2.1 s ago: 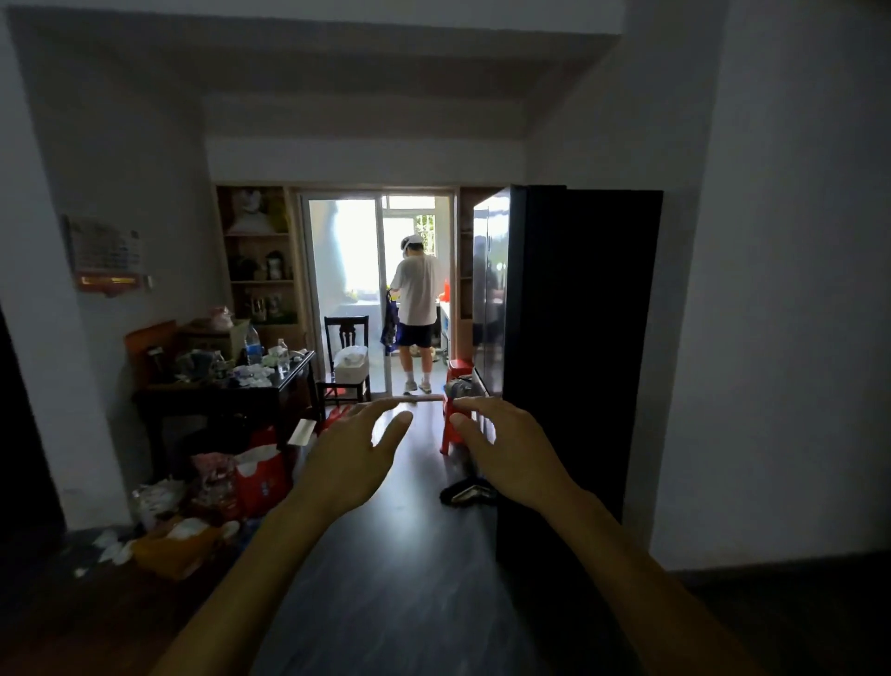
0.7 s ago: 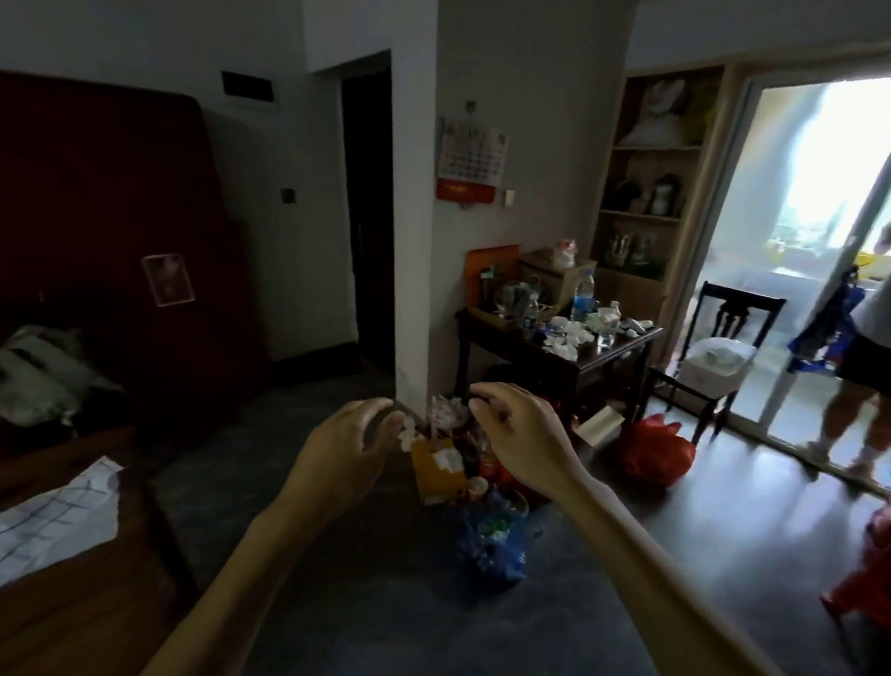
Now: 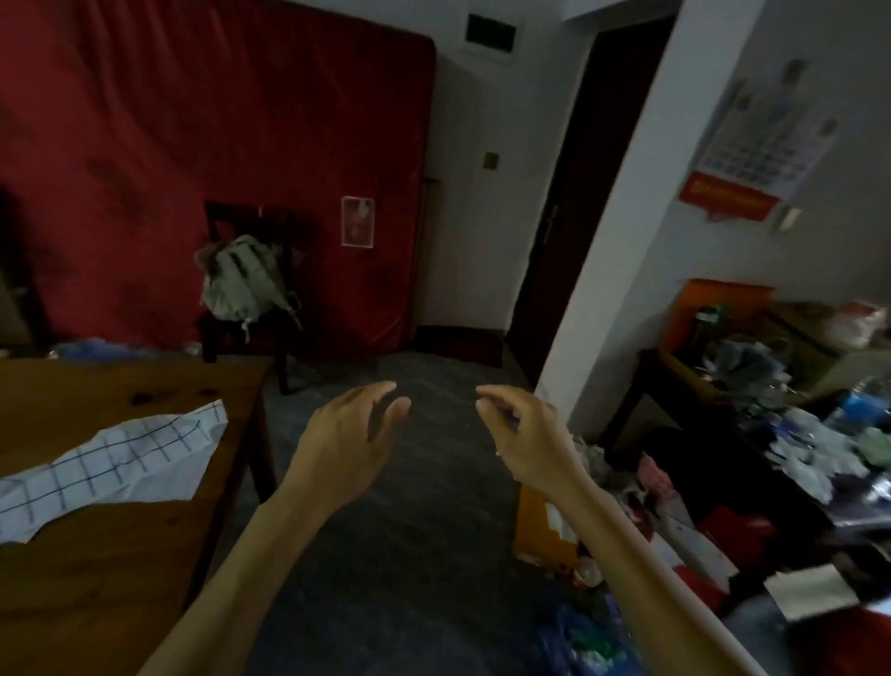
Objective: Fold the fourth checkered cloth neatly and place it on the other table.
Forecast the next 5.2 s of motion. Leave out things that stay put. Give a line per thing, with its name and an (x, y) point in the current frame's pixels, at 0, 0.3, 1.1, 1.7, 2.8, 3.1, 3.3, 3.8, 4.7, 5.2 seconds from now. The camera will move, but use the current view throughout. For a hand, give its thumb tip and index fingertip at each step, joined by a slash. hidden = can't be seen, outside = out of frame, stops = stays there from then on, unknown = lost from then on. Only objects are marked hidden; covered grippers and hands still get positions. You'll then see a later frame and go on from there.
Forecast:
white checkered cloth: (118, 467) (118, 467) (118, 467) (118, 467) (84, 389) (83, 396) (50, 403) outside (78, 397) (127, 443)
left hand: (408, 397)/(393, 377) (343, 366)/(331, 366) (253, 358)/(229, 359) (177, 392)/(160, 394) (129, 367)/(126, 365) (76, 366)/(70, 357) (15, 372)/(10, 372) outside (78, 414)/(69, 409) (138, 455)/(128, 453)
right hand: (476, 401)/(473, 384) (388, 358)/(383, 348) (273, 341)/(259, 341) (212, 409)/(183, 392) (116, 313)/(112, 326) (103, 344)/(71, 340) (60, 328)/(65, 330) outside (144, 328)/(138, 329) (192, 375)/(183, 375)

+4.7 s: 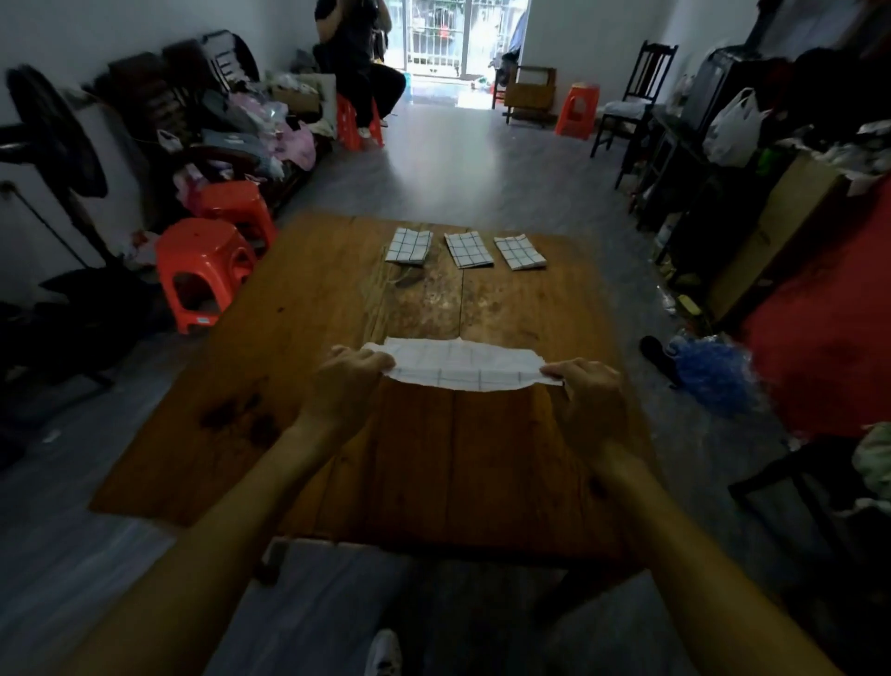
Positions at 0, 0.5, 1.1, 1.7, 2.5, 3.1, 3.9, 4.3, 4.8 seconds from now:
white checkered cloth: (462, 365) (458, 424) (452, 445) (448, 439) (454, 447) stops
left hand: (379, 372)/(387, 363) (390, 439)/(399, 430) (378, 385)/(382, 386) (437, 426)/(433, 404) (445, 456)/(436, 430) (442, 464)/(434, 437) (433, 460)/(421, 429) stops
right hand: (541, 375)/(544, 370) (545, 455)/(542, 445) (504, 389)/(514, 387) (459, 434)/(471, 414) (478, 437)/(499, 417) (470, 439)/(485, 418) (471, 444)/(485, 420) (434, 447)/(440, 422) (462, 447)/(468, 422)

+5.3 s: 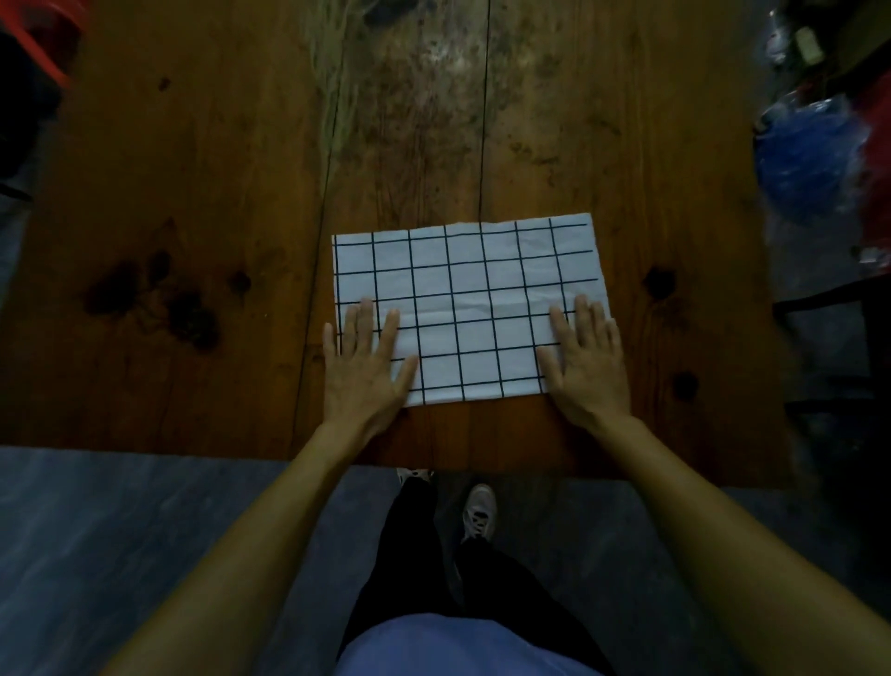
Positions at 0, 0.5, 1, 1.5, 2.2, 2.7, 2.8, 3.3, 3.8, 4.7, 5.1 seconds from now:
white checkered cloth: (471, 309) (473, 311) (473, 308) (473, 308) (469, 314) (486, 326) (497, 331) (653, 335) (658, 341) (657, 270) (608, 336)
left hand: (413, 355)/(391, 306) (463, 401)/(461, 394) (468, 387)/(462, 383) (464, 385)/(473, 365) (434, 388)/(444, 372) (531, 394)/(522, 374) (515, 359)/(519, 344) (614, 274)/(598, 277) (632, 275)/(603, 277) (529, 278)/(490, 300) (632, 237)/(604, 204)
right hand: (543, 347)/(560, 302) (497, 389)/(495, 352) (499, 397)/(496, 369) (494, 380)/(487, 360) (514, 389)/(511, 355) (558, 320)/(544, 297) (577, 300)/(556, 276) (760, 247)/(739, 191) (815, 200)/(737, 211) (866, 37)/(822, 71) (660, 125)/(653, 119)

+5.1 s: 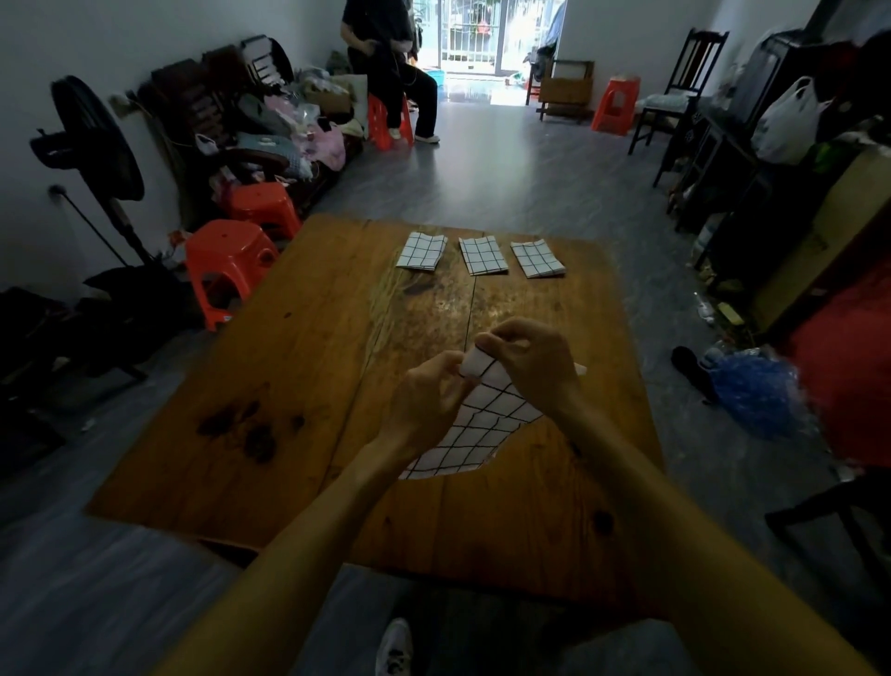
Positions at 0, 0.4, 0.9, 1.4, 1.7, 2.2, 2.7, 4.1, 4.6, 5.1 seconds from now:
white checkered cloth: (476, 418) (473, 398) (448, 394) (465, 379) (469, 382) (471, 388) (454, 394) (480, 375) (460, 364) (445, 357)
left hand: (477, 374)/(472, 365) (467, 359)/(470, 356) (416, 323)/(424, 323) (402, 317)/(411, 318) (408, 317)/(414, 316) (413, 325)/(422, 325) (449, 331)/(458, 329) (458, 337)/(456, 351) (440, 332)/(438, 344) (441, 322)/(449, 315)
right hand: (479, 337)/(482, 336) (482, 344)/(482, 340) (496, 352)/(504, 353) (510, 328)/(508, 337) (518, 325)/(512, 333) (525, 329)/(519, 337) (465, 333)/(465, 313) (486, 298)/(484, 303) (493, 290)/(488, 289) (493, 309)/(480, 325)

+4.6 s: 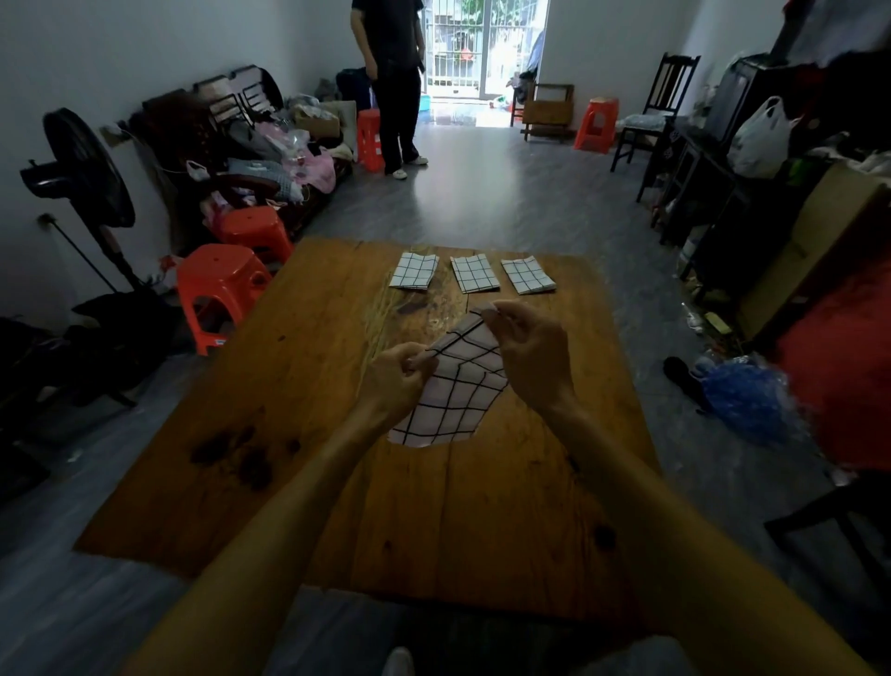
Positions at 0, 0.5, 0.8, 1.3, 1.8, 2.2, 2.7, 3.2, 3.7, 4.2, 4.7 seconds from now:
white checkered cloth: (457, 383) (442, 377) (454, 393) (464, 397) (462, 385) (478, 376) (466, 371) (474, 408) (469, 383) (473, 404) (459, 386)
left hand: (436, 352)/(434, 363) (436, 342)/(444, 335) (446, 343)/(460, 343) (459, 334)/(459, 348) (440, 312)/(445, 317) (456, 336)/(449, 333) (439, 336)/(437, 332) (477, 354)/(475, 352) (451, 318)/(451, 317) (474, 352)/(480, 352) (439, 323)/(439, 310)
right hand: (487, 310)/(482, 308) (488, 328)/(476, 344) (468, 348)/(462, 333) (469, 348)/(464, 348) (498, 382)/(496, 381) (504, 344)/(494, 343) (500, 335)/(492, 332) (469, 362)/(463, 362) (506, 390)/(500, 401) (476, 367)/(469, 362) (495, 392)/(498, 420)

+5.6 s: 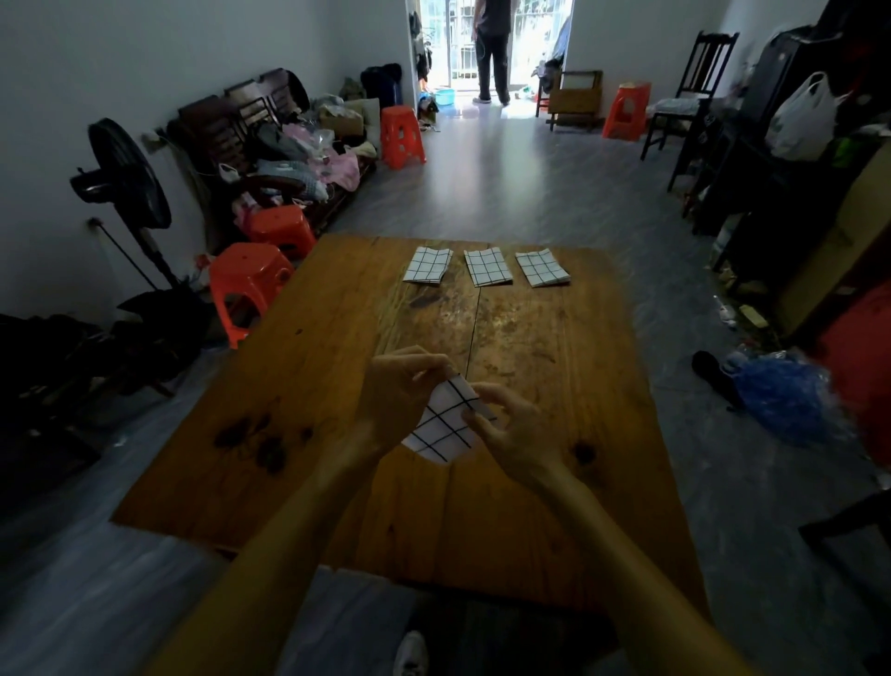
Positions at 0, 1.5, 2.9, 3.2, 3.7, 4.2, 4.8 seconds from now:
white checkered cloth: (447, 421) outside outside (28, 215) (162, 185) (246, 156) (325, 138)
left hand: (443, 365)/(448, 364) outside outside (15, 208)/(15, 199) (150, 179)/(155, 173) (240, 147)/(240, 139) (327, 128)/(330, 123)
right hand: (464, 409)/(468, 385) outside outside (40, 213)/(47, 208) (169, 183)/(182, 184) (258, 157)/(268, 157) (331, 140)/(337, 138)

